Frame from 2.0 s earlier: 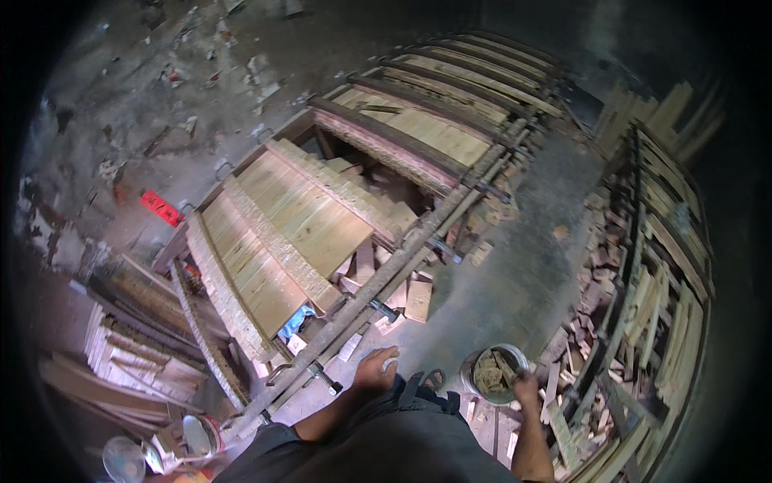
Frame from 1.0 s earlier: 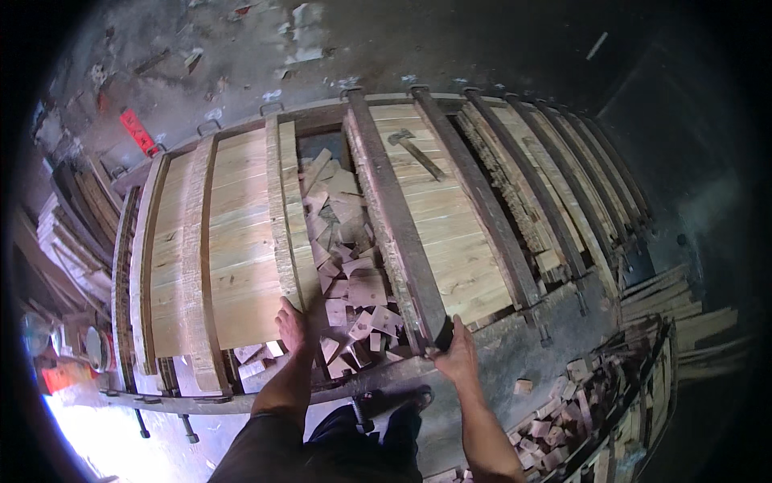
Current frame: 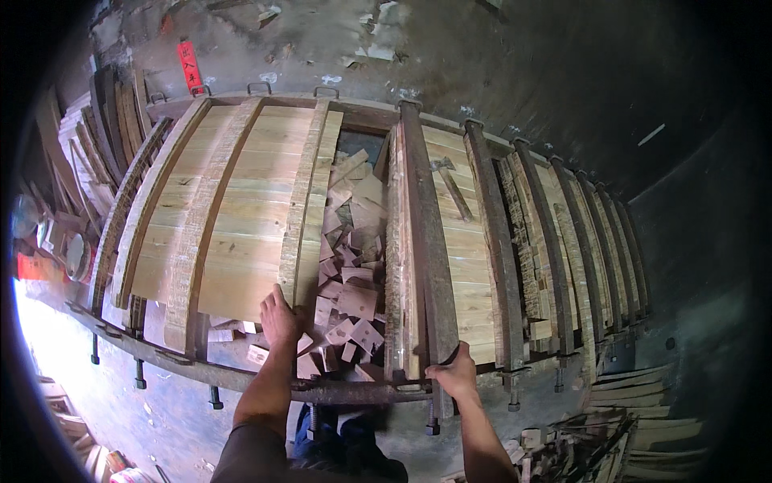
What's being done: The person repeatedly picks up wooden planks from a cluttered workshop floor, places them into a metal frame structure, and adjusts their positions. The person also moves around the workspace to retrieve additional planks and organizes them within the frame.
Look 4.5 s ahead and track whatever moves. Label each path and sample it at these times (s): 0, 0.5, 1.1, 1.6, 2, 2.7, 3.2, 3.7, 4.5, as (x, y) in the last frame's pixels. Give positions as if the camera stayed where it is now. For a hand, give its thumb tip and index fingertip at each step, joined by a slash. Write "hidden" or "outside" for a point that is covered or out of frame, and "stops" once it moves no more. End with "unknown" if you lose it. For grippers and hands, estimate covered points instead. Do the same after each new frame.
dark curved clamping bar: (428, 229) (441, 292) (284, 243) (232, 255) stops
dark curved clamping bar: (499, 235) (499, 235) (499, 235) (499, 235) (491, 244) (493, 237) (512, 306) (480, 350) (206, 379)
left hand: (297, 309)/(275, 285) (459, 342)/(459, 338) (314, 292)/(317, 287) (302, 336)/(272, 317) (413, 354)/(395, 326) (424, 333)/(406, 309) (471, 332)/(453, 318) (500, 378)/(499, 384) (217, 409)/(224, 406)
right hand: (430, 369)/(455, 351) (444, 475)/(468, 447) (377, 413)/(394, 376) (455, 360)/(467, 340) (496, 361)/(517, 341) (507, 326)/(522, 311) (497, 444)/(517, 420) (459, 438)/(477, 411) (415, 468)/(408, 440)

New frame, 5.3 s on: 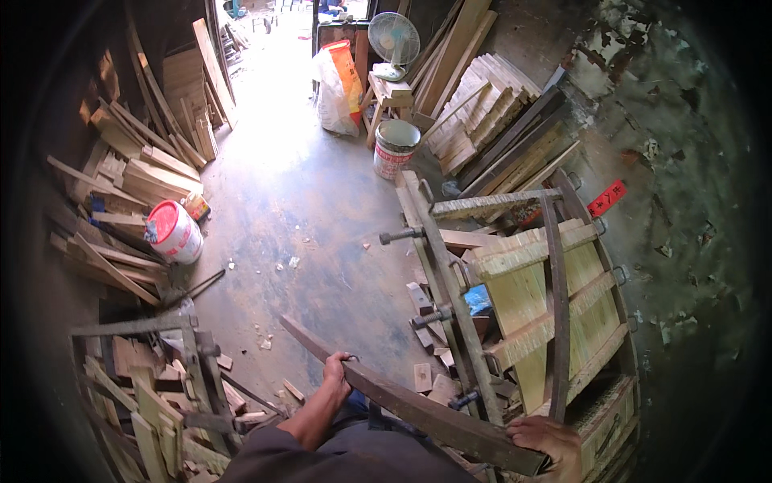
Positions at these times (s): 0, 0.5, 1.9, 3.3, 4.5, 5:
dark curved clamping bar: (560, 302) (560, 302) (560, 302) (560, 302) (538, 308) (487, 235)
dark curved clamping bar: (404, 405) (320, 268) (451, 73) (558, 109) stops
left hand: (346, 352)/(350, 355) (293, 308)/(300, 315) (428, 118)/(431, 127) (481, 151)/(475, 158) (512, 201)/(523, 207) (464, 124)/(472, 131)
right hand: (503, 473)/(520, 439) (410, 222)/(355, 226) (395, 59)/(397, 55) (517, 159)/(525, 163) (459, 194)/(461, 205) (510, 217)/(510, 219)

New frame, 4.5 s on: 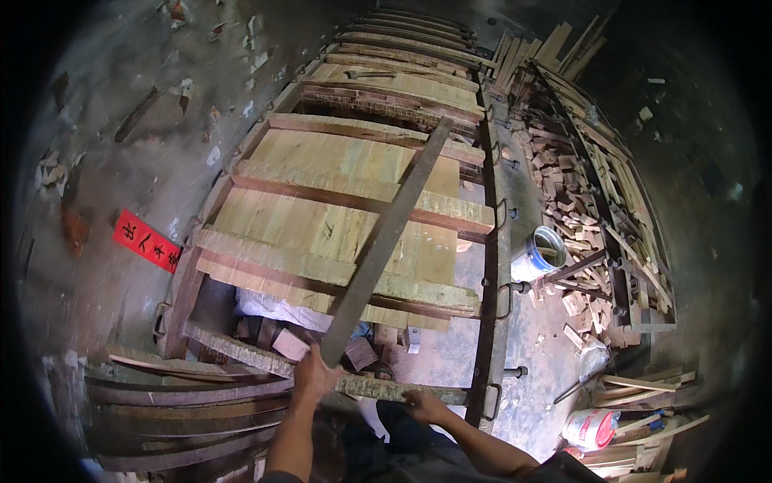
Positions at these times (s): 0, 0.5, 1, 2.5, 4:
dark curved clamping bar: (388, 229) (360, 356) (323, 387) (178, 413) (178, 413)
left hand: (339, 369)/(317, 352) outside outside/(295, 482) (321, 470)/(301, 466) (446, 420)/(429, 413)
right hand: (408, 410)/(403, 397) (363, 348)/(355, 347) (300, 413)/(286, 394) (429, 426)/(428, 415) (534, 464)/(533, 455)

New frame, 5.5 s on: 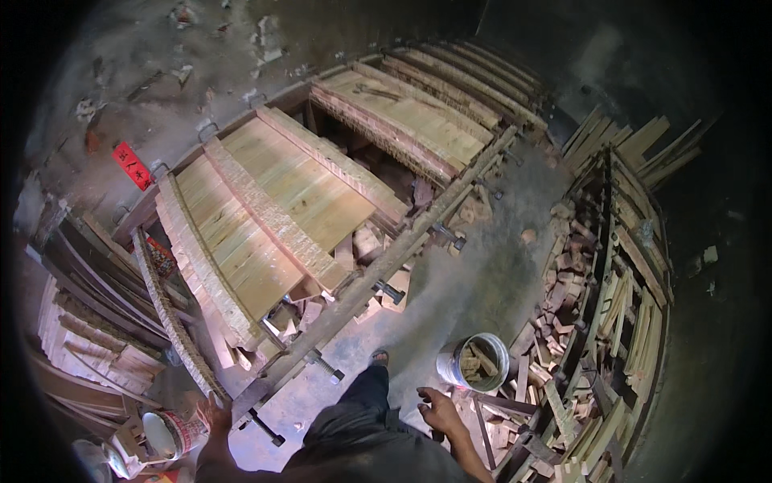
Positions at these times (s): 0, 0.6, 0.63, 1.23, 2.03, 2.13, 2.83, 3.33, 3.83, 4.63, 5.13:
wooden-handled hatchet: (375, 92) (375, 92) (375, 92) (375, 92) (371, 91) (368, 92) (425, 74) (470, 64) (433, 95) (436, 108) (454, 98)
left hand: (230, 401)/(211, 391) (363, 221)/(343, 212) (381, 212)/(361, 204) (435, 156)/(411, 164) (437, 165)/(415, 164) (439, 162)/(417, 162) (435, 155)/(415, 155) (435, 148)/(416, 153) (434, 154)/(413, 151) (435, 157)/(413, 156) (426, 150)/(402, 155)
right hand: (423, 406)/(423, 390) (482, 269)/(477, 260) (487, 254)/(482, 246) (476, 144)/(473, 137) (390, 105)/(387, 100) (387, 105)/(385, 100) (419, 134)/(417, 134) (462, 78)/(462, 78) (447, 113)/(447, 114) (441, 133)/(441, 134) (470, 116)/(466, 114)

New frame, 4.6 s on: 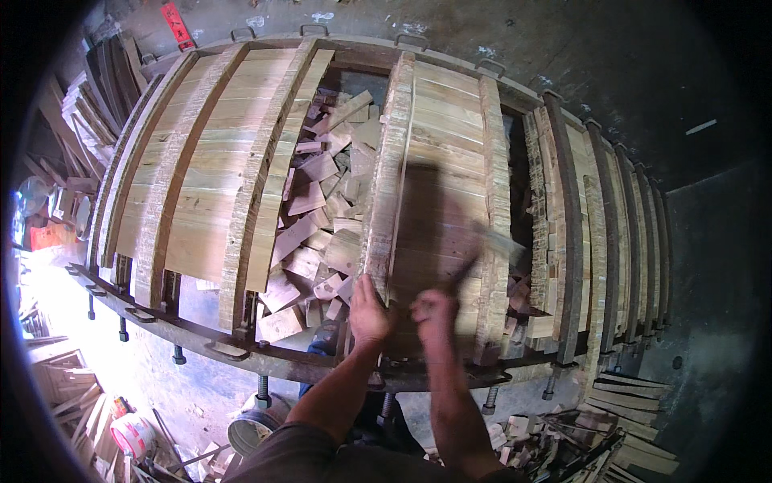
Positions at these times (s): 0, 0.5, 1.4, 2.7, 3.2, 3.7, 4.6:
wooden-handled hatchet: (473, 260) (511, 281) (578, 309) (581, 296) (487, 322) stops
pale rough wooden batten: (386, 187) (364, 196) (398, 198) (401, 199) (407, 202) (402, 201) (351, 251)
pale rough wooden batten: (497, 211) (497, 211) (497, 211) (497, 211) (497, 211) (478, 225) (361, 270)
left hand: (390, 307)/(363, 277) (377, 294)/(340, 267) (419, 316)/(389, 281) (412, 300)/(384, 282) (424, 310)/(388, 284) (404, 291)/(408, 285) (315, 370)/(331, 338)
right hand: (425, 301)/(428, 298) (487, 331)/(493, 319) (563, 340)/(565, 343) (546, 335)/(548, 331) (476, 352)/(486, 337) (435, 321)/(454, 309) (324, 390)/(318, 374)

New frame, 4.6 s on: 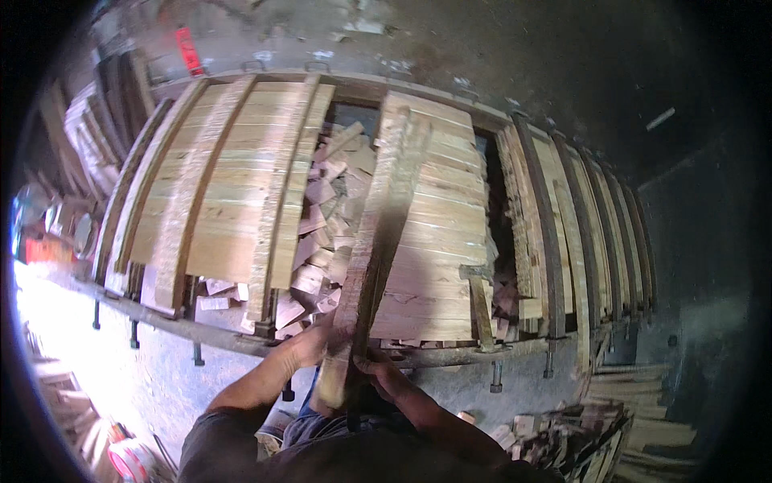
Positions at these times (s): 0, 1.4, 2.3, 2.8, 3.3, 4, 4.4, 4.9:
pale rough wooden batten: (365, 248) (107, 354) (58, 343) (45, 323) (39, 276) (59, 201) (88, 139) (104, 121)
pale rough wooden batten: (388, 242) (85, 375) hidden hidden hidden (52, 187) (88, 137) (115, 98)
left hand: (347, 338)/(357, 314) (150, 457)/(135, 448) (103, 457)/(93, 450) unknown
right hand: (354, 359)/(344, 350) (105, 326)/(94, 337) (55, 344)/(52, 354) (59, 319)/(54, 321) (59, 273)/(55, 273) (81, 200)/(76, 197) (106, 144)/(103, 149) (116, 103)/(115, 109)

